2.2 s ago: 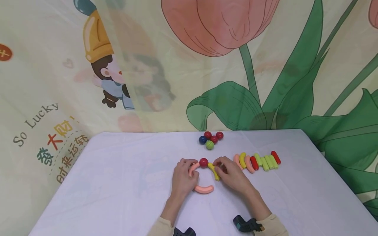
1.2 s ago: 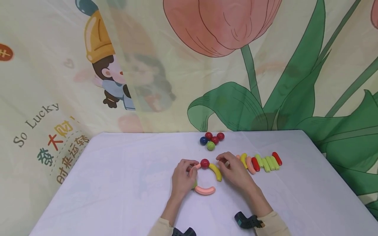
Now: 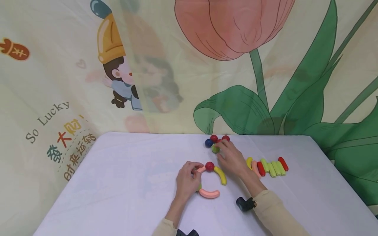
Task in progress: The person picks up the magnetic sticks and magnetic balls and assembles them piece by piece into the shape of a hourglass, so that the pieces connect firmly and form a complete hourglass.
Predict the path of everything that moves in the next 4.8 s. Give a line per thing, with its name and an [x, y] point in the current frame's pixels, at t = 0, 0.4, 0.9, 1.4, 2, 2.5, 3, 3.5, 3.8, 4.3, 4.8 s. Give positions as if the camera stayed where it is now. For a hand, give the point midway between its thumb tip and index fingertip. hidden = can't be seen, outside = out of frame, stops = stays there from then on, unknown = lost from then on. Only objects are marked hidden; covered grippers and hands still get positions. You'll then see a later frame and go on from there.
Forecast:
green magnetic ball: [216, 149] [216, 150] [218, 153] [223, 158] [228, 163] [228, 168] [226, 170] [228, 173] [227, 174] [224, 177] [223, 178]
left hand: [200, 170] [200, 170] [200, 170] [200, 170] [200, 170] [199, 170] [200, 168] [219, 184] [217, 193] [214, 195] [212, 191]
right hand: [215, 152] [213, 152] [214, 155] [218, 159] [223, 163] [223, 167] [222, 170] [224, 174] [224, 174] [221, 177] [220, 178]

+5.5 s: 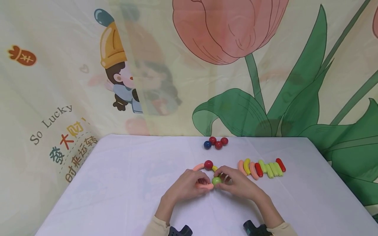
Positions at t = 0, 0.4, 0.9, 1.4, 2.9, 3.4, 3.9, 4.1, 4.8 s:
left hand: [210, 187] [210, 188] [208, 190] [208, 190] [212, 189] [215, 185] [200, 167] [200, 168] [199, 170]
right hand: [214, 182] [213, 184] [217, 179] [218, 179] [217, 179] [220, 176] [236, 172] [246, 165] [274, 159]

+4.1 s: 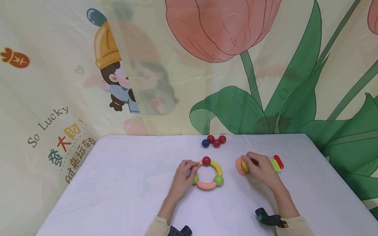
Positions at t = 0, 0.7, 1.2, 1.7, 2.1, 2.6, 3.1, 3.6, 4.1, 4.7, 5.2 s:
short red magnetic stick: [279, 162] [279, 162] [279, 162] [278, 159] [278, 159] [279, 160] [279, 161] [280, 161] [282, 161] [281, 158] [271, 154]
left hand: [198, 167] [197, 169] [197, 168] [196, 166] [203, 170] [206, 173] [198, 165] [204, 171] stops
right hand: [244, 163] [271, 156] [279, 153] [281, 158] [280, 159] [280, 159] [281, 160] [281, 161] [284, 159] [283, 154] [275, 150]

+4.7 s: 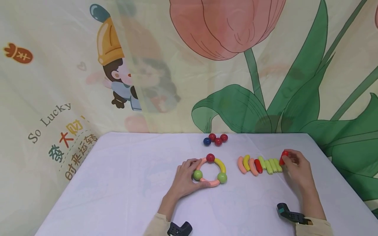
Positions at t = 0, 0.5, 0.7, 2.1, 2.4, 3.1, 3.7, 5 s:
short red magnetic stick: [283, 157] [274, 154] [269, 154] [243, 156] [239, 158] [229, 164] [225, 166] [225, 169]
left hand: [206, 171] [205, 172] [205, 172] [205, 171] [206, 170] [205, 170] [205, 169] [200, 162]
right hand: [285, 153] [277, 150] [272, 150] [243, 153] [239, 155] [229, 162] [224, 165] [250, 157]

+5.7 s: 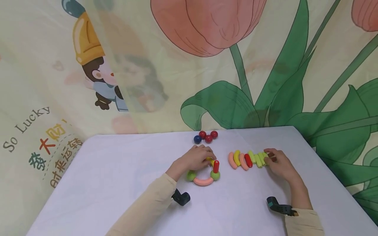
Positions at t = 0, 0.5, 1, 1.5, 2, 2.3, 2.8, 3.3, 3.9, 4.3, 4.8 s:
green magnetic ball: [215, 176] [214, 173] [208, 166] [209, 166] [203, 161] [198, 160] stops
short red magnetic stick: [216, 167] [213, 164] [207, 159] [207, 159] [200, 155] [197, 154] stops
short light green magnetic stick: [266, 157] [267, 158] [269, 160] [270, 157] [264, 156] [259, 155] [252, 155] [243, 157] [236, 158] [232, 159] [225, 161]
left hand: [212, 162] [206, 161] [197, 161] [204, 164] [197, 162] [194, 162] [193, 162] [191, 161] stops
right hand: [264, 155] [265, 156] [266, 156] [269, 151] [262, 150] [256, 150] [249, 150] [242, 152] [236, 154] [231, 155] [224, 158]

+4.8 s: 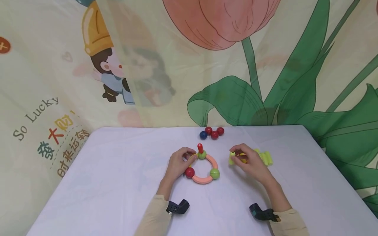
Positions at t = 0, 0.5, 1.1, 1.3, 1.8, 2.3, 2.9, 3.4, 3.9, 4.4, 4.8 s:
ring of curved magnetic sticks and balls: [203, 168] [203, 168] [203, 168] [203, 167] [203, 168] [202, 168] [202, 171] [203, 174] [205, 178] stops
green magnetic ball: [202, 155] [202, 154] [202, 154] [202, 154] [202, 154] [200, 155] [197, 158] [195, 163] [194, 167] stops
short red magnetic stick: [200, 148] [201, 148] [201, 147] [201, 147] [201, 148] [199, 149] [196, 152] [194, 156] [192, 160] stops
short light green magnetic stick: [232, 159] [226, 161] [219, 164] [218, 164] [216, 166] [217, 166] [216, 166] [218, 164] stops
left hand: [195, 155] [196, 155] [196, 154] [195, 154] [196, 154] [195, 155] [198, 158] [196, 162] [190, 166] [196, 159] [208, 164]
right hand: [230, 155] [224, 158] [217, 162] [216, 163] [215, 165] [222, 158] [244, 149] [245, 150] [248, 150] [256, 150] [263, 150]

